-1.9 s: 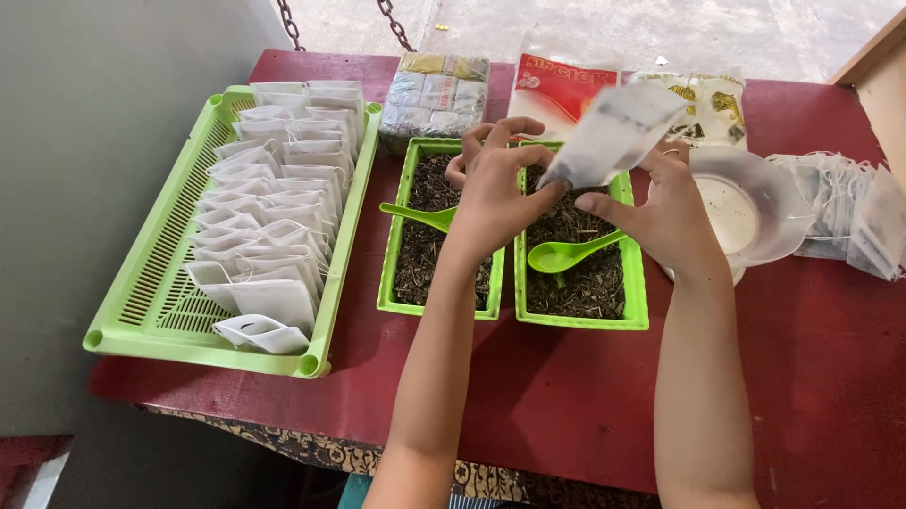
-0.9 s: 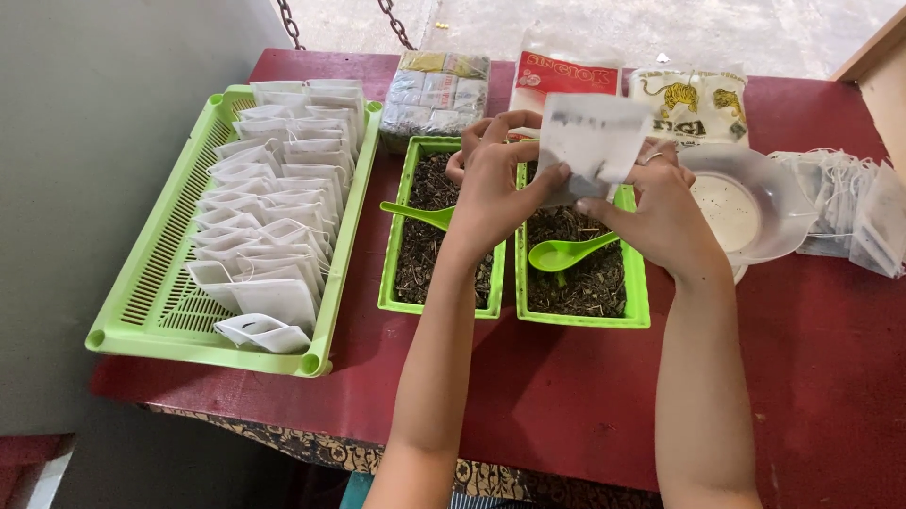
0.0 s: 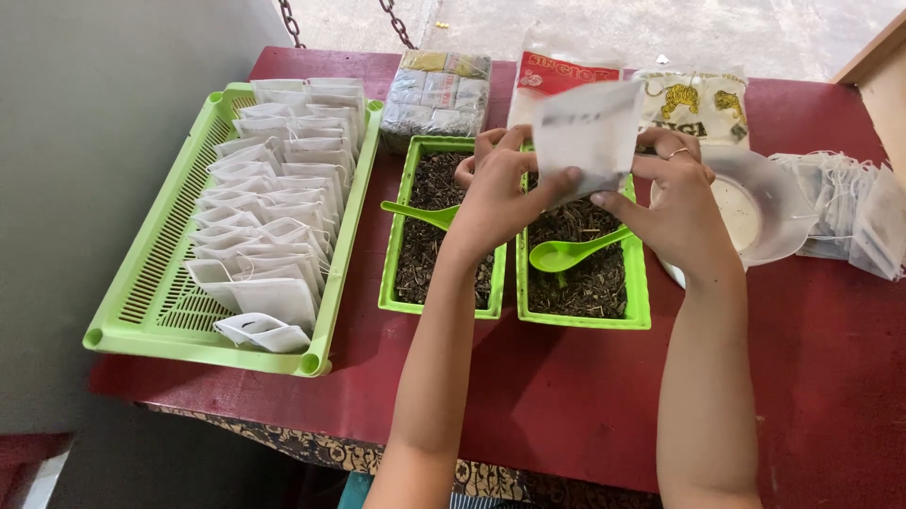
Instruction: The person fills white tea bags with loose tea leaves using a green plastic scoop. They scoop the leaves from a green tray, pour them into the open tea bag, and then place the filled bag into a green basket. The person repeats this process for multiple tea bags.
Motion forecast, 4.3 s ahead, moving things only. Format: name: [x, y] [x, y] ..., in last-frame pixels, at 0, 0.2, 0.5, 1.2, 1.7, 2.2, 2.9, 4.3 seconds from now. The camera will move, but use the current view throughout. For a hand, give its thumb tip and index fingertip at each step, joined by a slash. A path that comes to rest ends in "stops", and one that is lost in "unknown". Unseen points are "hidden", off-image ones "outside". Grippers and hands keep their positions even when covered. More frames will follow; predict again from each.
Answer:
white drawstring tea bag: [585, 139] [589, 155] [587, 175] [589, 178] [587, 190] [585, 188] [585, 196] [581, 204]
left hand: [580, 176]/[573, 181] [574, 180]/[571, 174] [581, 178]/[577, 164] [577, 166]/[577, 161] [586, 181]/[586, 160] [596, 192]/[592, 145] [581, 180]/[576, 169] [580, 184]/[577, 171]
right hand: [597, 202]/[605, 170] [594, 202]/[606, 156] [589, 191]/[607, 169] [596, 185]/[599, 168] [604, 176]/[618, 162] [597, 182]/[613, 165] [590, 186]/[609, 166] [591, 189]/[604, 179]

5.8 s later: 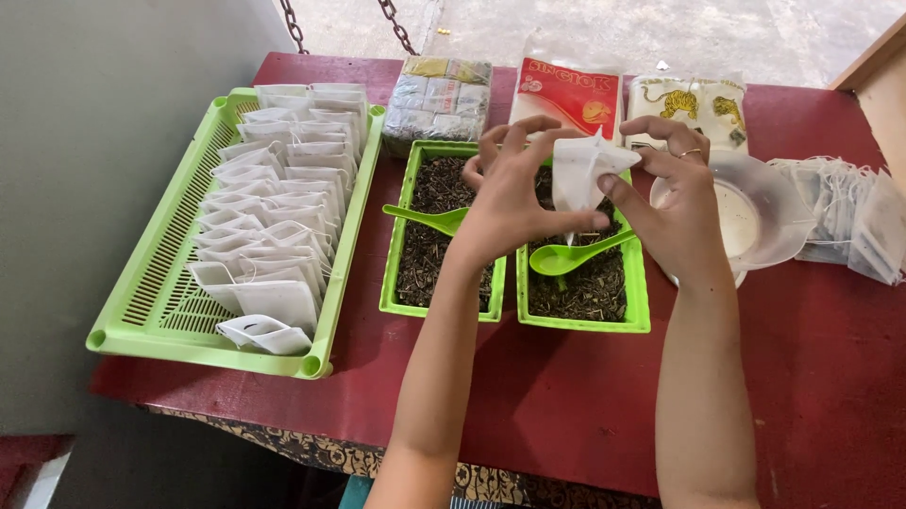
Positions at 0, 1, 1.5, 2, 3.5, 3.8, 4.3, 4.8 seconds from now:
white drawstring tea bag: [583, 174] [569, 163] stops
green plastic scoop: [571, 256] [571, 255] [558, 258] [620, 280] [605, 253] [613, 256] [592, 239] [603, 252]
left hand: [602, 225]/[582, 138] [573, 203]/[556, 153] [571, 202]/[559, 148] [574, 200]/[566, 153] [576, 204]/[567, 154] [576, 205]/[567, 156] [573, 208]/[559, 164] [573, 210]/[559, 160]
right hand: [596, 180]/[608, 175] [619, 244]/[619, 239] [573, 232]/[574, 222] [633, 252]/[629, 254] [623, 237]/[626, 225] [626, 238]/[627, 225] [613, 223]/[611, 218] [621, 231]/[619, 225]

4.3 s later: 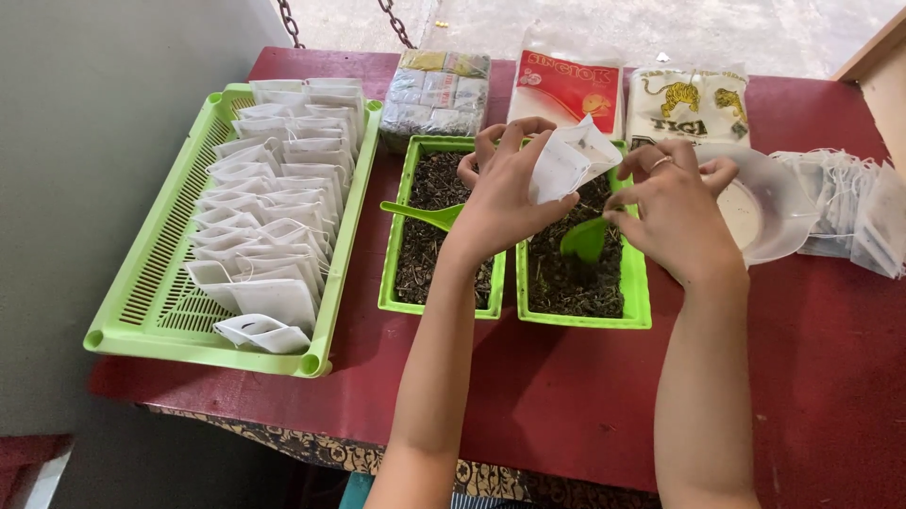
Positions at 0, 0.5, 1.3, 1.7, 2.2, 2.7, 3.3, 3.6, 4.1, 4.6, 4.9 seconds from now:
white drawstring tea bag: [569, 161] [571, 161] [573, 163] [563, 154] [532, 185] [556, 211] [556, 178] [552, 163] [539, 155] [543, 139] [559, 140]
green plastic scoop: [593, 233] [603, 247] [570, 267] [586, 247] [630, 202] [642, 176] [615, 155] [650, 130] [585, 243] [579, 248] [579, 248]
left hand: [574, 202]/[560, 158] [574, 205]/[560, 154] [576, 206]/[560, 152] [566, 199]/[546, 149] [522, 226]/[508, 189] [537, 249]/[537, 215] [567, 214]/[553, 165] [574, 197]/[540, 149] [558, 189]/[528, 142] [575, 163]/[531, 146] [581, 158]/[542, 155]
right hand: [614, 217]/[613, 212] [622, 226]/[621, 220] [591, 232]/[586, 234] [618, 211]/[617, 212] [685, 164]/[690, 163] [702, 149]/[699, 149] [652, 160]/[653, 151] [723, 138]/[719, 138] [618, 203]/[614, 200] [540, 222]/[569, 186] [545, 219]/[562, 194]

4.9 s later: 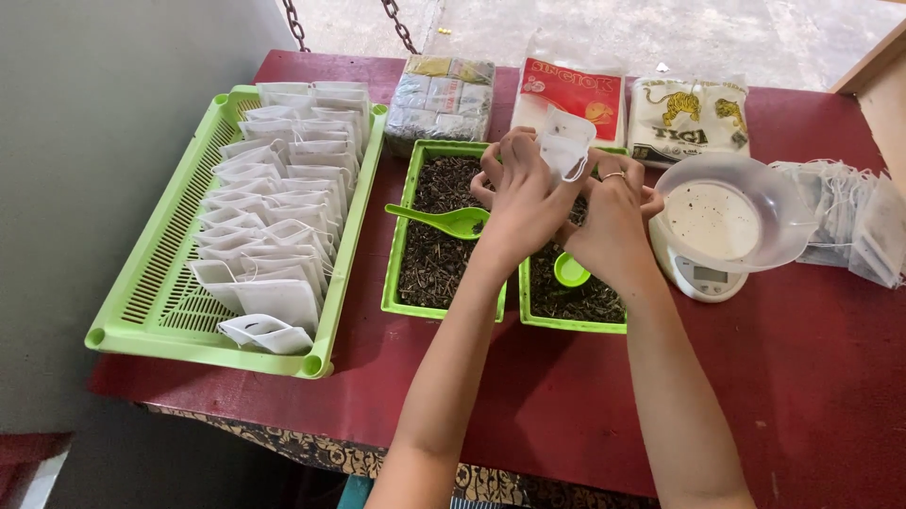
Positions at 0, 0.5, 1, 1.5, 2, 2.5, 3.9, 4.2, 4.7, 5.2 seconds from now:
white drawstring tea bag: [563, 146] [578, 156] [600, 166] [601, 136] [588, 144] [591, 158] [601, 161] [604, 154] [612, 161] [607, 153]
left hand: [585, 164]/[546, 160] [593, 191]/[554, 157] [564, 211]/[559, 198] [566, 198]/[566, 188] [577, 202]/[568, 181] [579, 205]/[573, 187] [588, 178]/[584, 156] [590, 202]/[585, 178] [595, 200]/[591, 187] [586, 186]/[583, 170]
right hand: [548, 223]/[565, 198] [578, 198]/[582, 183] [598, 203]/[593, 172] [608, 199]/[612, 167] [597, 205]/[600, 177] [592, 207]/[599, 171] [595, 185]/[598, 153] [611, 165]/[604, 159] [608, 181]/[626, 148] [601, 188]/[604, 161]

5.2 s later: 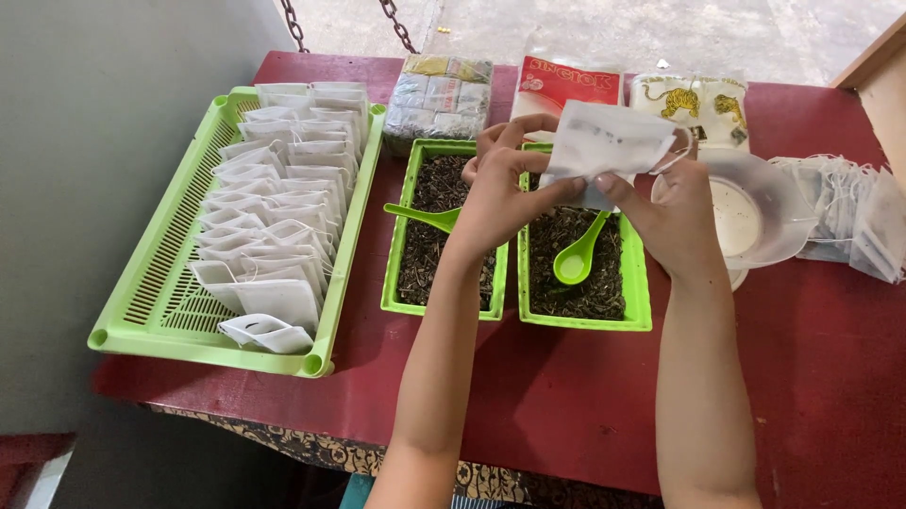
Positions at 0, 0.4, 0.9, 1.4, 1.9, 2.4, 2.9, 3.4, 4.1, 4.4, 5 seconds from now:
white drawstring tea bag: [603, 151] [598, 157] [599, 156] [597, 150] [597, 152] [579, 160] [569, 174] [622, 170] [756, 192] [749, 194] [744, 190]
left hand: [582, 185]/[580, 169] [574, 180]/[576, 159] [573, 179]/[571, 165] [578, 180]/[579, 164] [578, 180]/[581, 164] [553, 177]/[551, 166] [533, 191]/[525, 195] [584, 184]/[581, 179] [715, 189]/[717, 188] [712, 185]/[709, 181] [708, 186]/[704, 183]
right hand: [597, 187]/[600, 160] [604, 176]/[608, 141] [588, 189]/[596, 164] [595, 169]/[599, 154] [598, 162]/[599, 167] [592, 172]/[607, 165] [588, 191]/[599, 179] [650, 192]/[666, 180] [789, 213]/[801, 206] [781, 216]/[791, 210] [806, 221]/[806, 211]

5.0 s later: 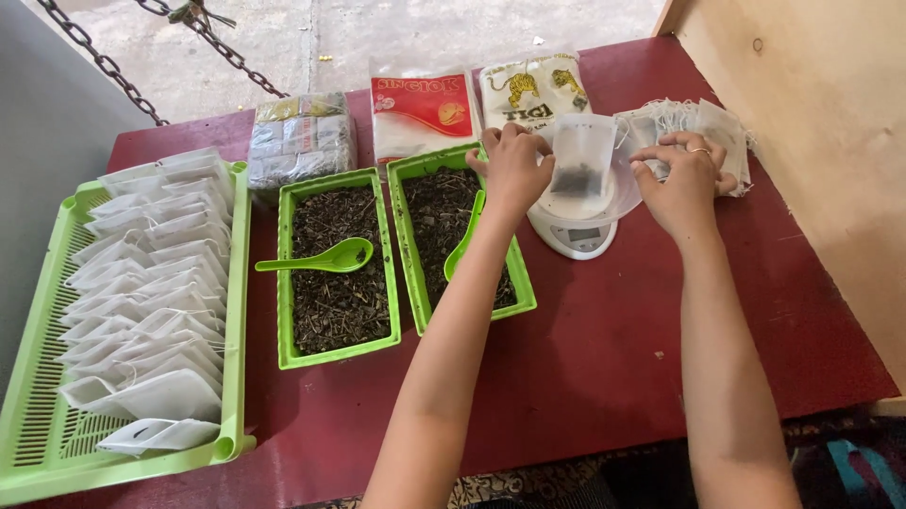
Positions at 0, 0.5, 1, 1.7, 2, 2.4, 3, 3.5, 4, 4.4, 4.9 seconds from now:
white drawstring tea bag: [580, 157] [582, 157] [584, 157] [529, 139] [445, 154] [306, 203] [10, 363] [43, 424] [92, 434] [78, 439] [78, 439]
left hand: [550, 161]/[548, 159] [556, 158]/[547, 156] [559, 157]/[549, 158] [491, 153]/[486, 157] [416, 174]/[412, 175] [274, 223]/[273, 224] outside [30, 440]/[19, 444] [80, 431]/[74, 441] [32, 456]/[24, 444] [155, 261]/[158, 252]
right hand: [636, 171]/[634, 162] [621, 156]/[624, 153] [613, 155]/[620, 152] [558, 143]/[562, 144] [475, 154]/[478, 155] [339, 203]/[349, 200] [68, 352]/[77, 339] [78, 425]/[83, 421] [104, 417]/[112, 409] [103, 402]/[100, 397] [233, 239]/[232, 235]

